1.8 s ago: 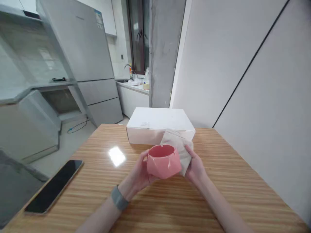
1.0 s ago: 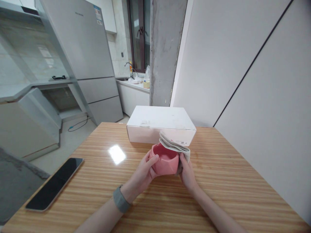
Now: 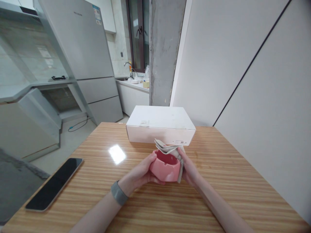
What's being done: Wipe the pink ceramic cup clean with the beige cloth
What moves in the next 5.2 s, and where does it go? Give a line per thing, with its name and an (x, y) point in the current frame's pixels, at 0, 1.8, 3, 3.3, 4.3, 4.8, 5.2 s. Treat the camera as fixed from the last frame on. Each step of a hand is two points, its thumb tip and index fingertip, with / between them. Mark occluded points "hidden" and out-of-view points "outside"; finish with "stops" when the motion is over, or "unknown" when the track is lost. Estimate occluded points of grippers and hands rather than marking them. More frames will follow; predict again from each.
folded beige cloth: (173, 150) (176, 150) (177, 149) (177, 151) (180, 152) (178, 153) (177, 154)
left hand: (157, 154)/(164, 155) (156, 153)/(160, 149) (162, 159)/(161, 153) (161, 161)/(160, 154) (161, 161)/(161, 153) (165, 171)/(160, 152) (160, 162)/(160, 158)
right hand: (176, 147)/(163, 151) (180, 150)/(171, 150) (182, 150)/(170, 152) (181, 152)/(171, 153) (182, 153)/(172, 154) (180, 158)/(172, 159) unknown

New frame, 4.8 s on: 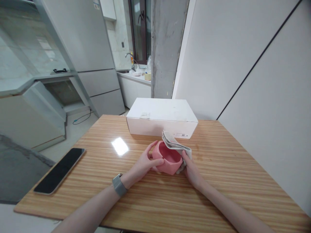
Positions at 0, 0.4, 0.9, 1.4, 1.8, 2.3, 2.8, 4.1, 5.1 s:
pink faceted ceramic cup: (168, 159) (169, 162) (166, 155) (169, 165) (168, 164) (170, 162) (171, 168) (169, 159) (169, 168)
left hand: (164, 162)/(160, 143) (159, 153)/(160, 150) (159, 151)/(158, 142) (158, 150)/(164, 156) (159, 154)/(163, 150) (157, 150)/(166, 156) (160, 156)/(166, 155) (161, 155)/(160, 146) (159, 157)/(165, 151)

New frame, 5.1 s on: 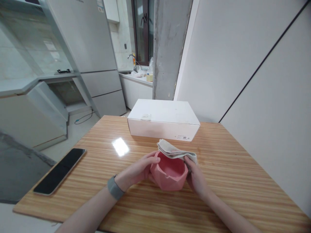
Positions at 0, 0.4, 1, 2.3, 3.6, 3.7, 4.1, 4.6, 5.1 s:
pink faceted ceramic cup: (170, 172) (169, 161) (169, 174) (171, 172) (171, 165) (169, 162) (172, 168) (170, 165) (171, 167)
left hand: (160, 160)/(166, 154) (163, 159)/(160, 148) (160, 160)/(165, 157) (162, 158)/(168, 154) (163, 159)/(163, 151) (163, 159)/(160, 149) (162, 158)/(163, 152) (162, 160)/(161, 153) (164, 160)/(165, 156)

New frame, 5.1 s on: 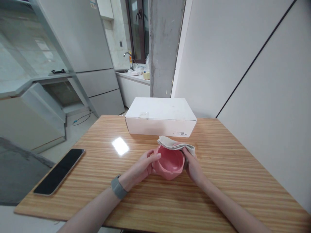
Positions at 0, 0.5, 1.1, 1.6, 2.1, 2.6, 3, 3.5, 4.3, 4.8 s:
pink faceted ceramic cup: (170, 162) (170, 165) (166, 154) (165, 155) (165, 154) (165, 163) (167, 154) (167, 162) (166, 158) (165, 157)
folded beige cloth: (177, 145) (175, 144) (176, 140) (173, 140) (174, 141) (171, 145) (176, 141) (173, 144) stops
left hand: (162, 156)/(163, 152) (162, 156)/(164, 156) (161, 155)/(161, 148) (159, 151)/(159, 151) (161, 155)/(160, 150) (157, 153)/(159, 158) (162, 155)/(163, 150) (158, 152)/(163, 155) (157, 148)/(163, 152) (159, 152)/(159, 156)
right hand: (181, 146)/(175, 144) (181, 146)/(174, 144) (180, 140)/(175, 137) (177, 140)/(173, 139) (178, 142)/(173, 140) (177, 144)/(170, 143) (179, 144)/(174, 140) (179, 144)/(172, 142) (180, 144)/(176, 141) (177, 146)/(172, 142)

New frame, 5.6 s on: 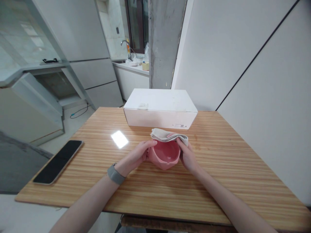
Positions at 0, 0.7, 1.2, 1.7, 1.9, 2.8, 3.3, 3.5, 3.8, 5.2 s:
pink faceted ceramic cup: (164, 154) (167, 153) (163, 145) (165, 146) (164, 141) (168, 140) (163, 140) (163, 140) (160, 142) (161, 142)
folded beige cloth: (170, 137) (172, 135) (178, 132) (174, 129) (179, 131) (178, 130) (176, 131) (176, 131) (174, 133) (177, 134)
left hand: (157, 142)/(162, 145) (162, 149)/(167, 145) (161, 144)/(161, 138) (151, 134)/(164, 137) (150, 133)/(163, 134) (157, 139)/(166, 135) (154, 136)/(160, 135) (155, 136)/(160, 135) (157, 139)/(156, 135) (161, 145)/(156, 130)
right hand: (175, 137)/(169, 135) (178, 135)/(173, 134) (181, 131)/(175, 127) (182, 130)/(172, 130) (182, 135)/(176, 130) (183, 132)/(176, 129) (179, 137)/(174, 129) (178, 139)/(174, 130) (175, 141)/(174, 128) (176, 141)/(172, 134)

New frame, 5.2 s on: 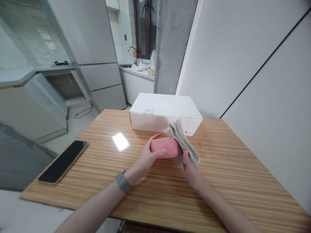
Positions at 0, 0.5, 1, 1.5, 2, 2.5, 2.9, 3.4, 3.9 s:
pink faceted ceramic cup: (166, 148) (171, 144) (170, 147) (172, 152) (172, 159) (170, 160) (166, 159) (172, 156) (169, 156)
folded beige cloth: (183, 140) (188, 138) (186, 138) (185, 138) (182, 139) (180, 143) (178, 144) (184, 139) (182, 144)
left hand: (166, 150)/(160, 135) (164, 146)/(167, 138) (170, 156)/(167, 138) (166, 150)/(164, 138) (173, 166)/(170, 141) (171, 163)/(167, 142) (164, 146)/(167, 149) (167, 156)/(168, 144) (161, 144)/(169, 149)
right hand: (182, 147)/(177, 140) (193, 137)/(183, 133) (188, 144)/(179, 139) (186, 144)/(178, 148) (186, 144)/(176, 140) (183, 147)/(175, 140) (182, 146)/(173, 141) (189, 140)/(177, 138) (185, 148)/(176, 141)

